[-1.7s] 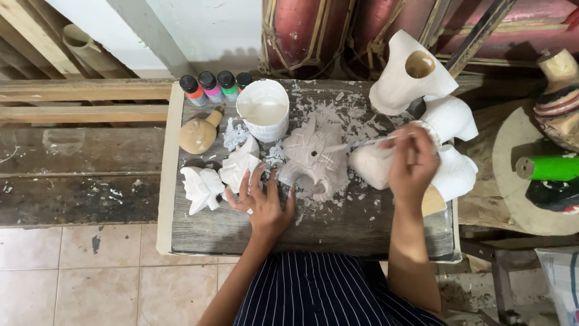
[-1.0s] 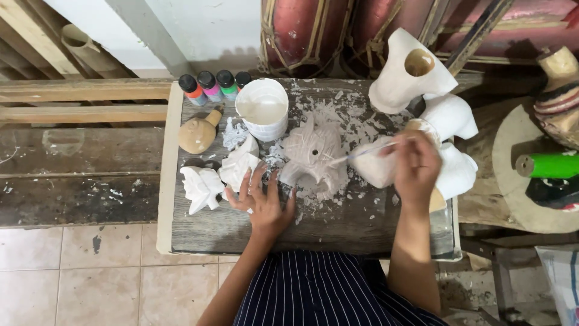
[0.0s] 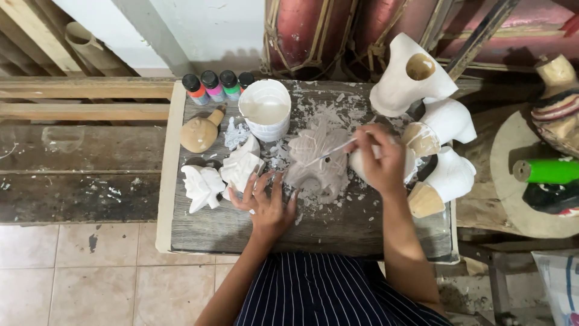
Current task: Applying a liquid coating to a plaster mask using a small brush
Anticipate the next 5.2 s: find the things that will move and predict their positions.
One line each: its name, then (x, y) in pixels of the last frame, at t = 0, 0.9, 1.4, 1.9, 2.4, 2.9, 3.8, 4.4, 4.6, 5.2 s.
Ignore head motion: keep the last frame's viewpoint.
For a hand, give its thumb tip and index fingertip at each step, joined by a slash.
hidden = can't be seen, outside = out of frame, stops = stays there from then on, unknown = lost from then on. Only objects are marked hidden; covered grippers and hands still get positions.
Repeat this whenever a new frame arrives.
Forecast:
small thin paintbrush: (338, 149) (340, 130) (331, 144) (318, 166) (333, 182) (335, 178) hidden hidden hidden (318, 145)
gray carved plaster mask: (318, 158) (318, 160) (318, 158) (317, 156) (319, 159) (319, 159) (308, 152) (305, 150) (306, 150) (312, 157)
right hand: (360, 134)/(355, 136) (351, 124)/(343, 125) (351, 137)/(343, 140) (328, 167)/(323, 168) (349, 190)/(344, 187) (352, 185)/(345, 179) (308, 161)/(304, 159) (303, 155)/(298, 153) (306, 155)/(303, 155) (332, 146)/(326, 148)

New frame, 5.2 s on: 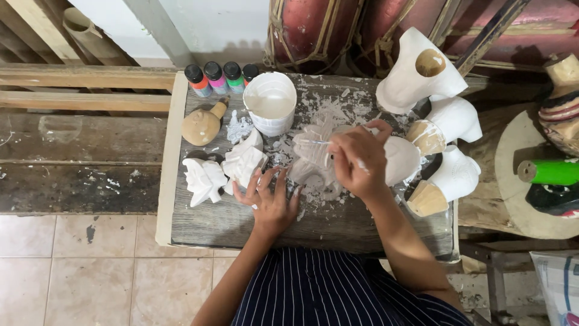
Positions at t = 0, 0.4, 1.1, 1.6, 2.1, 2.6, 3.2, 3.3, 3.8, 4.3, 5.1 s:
small thin paintbrush: (324, 142) (336, 158) (345, 166) (347, 171) (337, 182) (346, 185) (349, 189) (333, 190) (353, 190) (356, 181) (339, 154)
right hand: (338, 144)/(332, 146) (356, 152)/(350, 155) (364, 164)/(358, 168) (369, 169)/(363, 172) (357, 177)/(347, 182) (368, 185)/(361, 188) (366, 193)/(359, 195) (349, 190)/(342, 193) (368, 193)/(360, 196) (377, 183)/(369, 186) (349, 150)/(343, 153)

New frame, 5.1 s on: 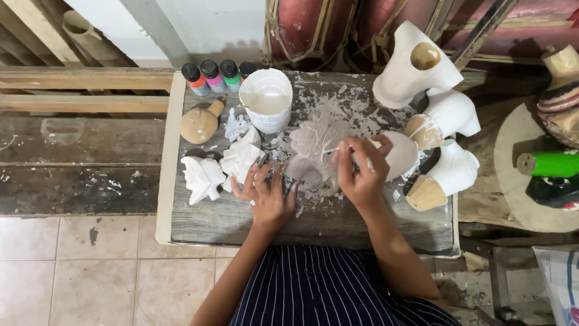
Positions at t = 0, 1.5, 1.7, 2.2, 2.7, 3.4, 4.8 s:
small thin paintbrush: (335, 149) (342, 159) (321, 159) (322, 172) (337, 179) (357, 183) (378, 160)
right hand: (345, 145)/(339, 149) (360, 154)/(353, 160) (336, 158)/(331, 160) (333, 178)/(323, 177) (351, 186)/(343, 185) (370, 191)/(366, 191) (415, 166)/(404, 167)

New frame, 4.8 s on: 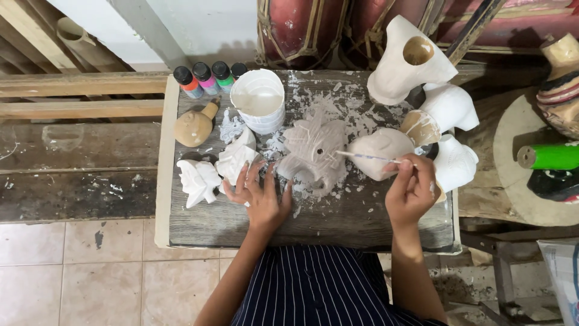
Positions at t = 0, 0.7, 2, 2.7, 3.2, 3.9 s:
small thin paintbrush: (373, 158) (372, 146) (356, 147) (352, 142) (366, 144) (354, 139)
right hand: (411, 163)/(399, 163) (409, 146)/(398, 147) (385, 136)/(376, 138) (382, 132)/(375, 135) (400, 133)/(389, 137) (382, 129)/(373, 133)

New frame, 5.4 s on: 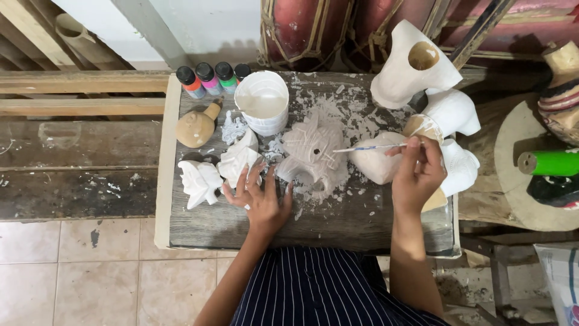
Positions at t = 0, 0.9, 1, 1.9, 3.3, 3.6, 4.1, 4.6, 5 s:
small thin paintbrush: (375, 148) (375, 143) (366, 150) (373, 159) (373, 151) (372, 157) (372, 159) (385, 146) (376, 149)
right hand: (417, 140)/(406, 143) (414, 139)/(403, 138) (401, 141)/(390, 142) (410, 155)/(400, 156) (412, 158)/(402, 157) (412, 163)/(401, 162) (410, 163)/(400, 160) (425, 157)/(417, 154) (413, 155)/(405, 153)

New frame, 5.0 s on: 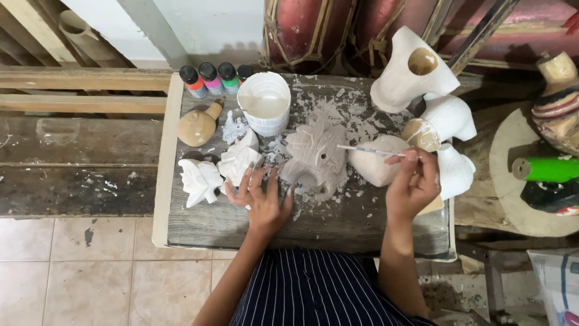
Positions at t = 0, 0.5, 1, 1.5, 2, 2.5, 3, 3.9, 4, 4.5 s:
small thin paintbrush: (375, 151) (357, 164) (388, 162) (387, 185) (388, 175) (397, 172) (408, 173) (442, 187) stops
left hand: (289, 184)/(277, 171) (293, 186)/(280, 171) (287, 175)/(278, 163) (285, 178)/(275, 168) (291, 181)/(276, 170) (290, 177)/(276, 168) (286, 183)/(275, 167) (300, 202)/(310, 201) (302, 200)/(312, 207) (319, 186)/(328, 195)
right hand: (412, 157)/(404, 156) (384, 156)/(375, 159) (431, 168)/(421, 164) (436, 183)/(425, 186) (437, 174)/(426, 177) (447, 174)/(433, 177) (461, 180)/(448, 182) (498, 196)/(486, 201) stops

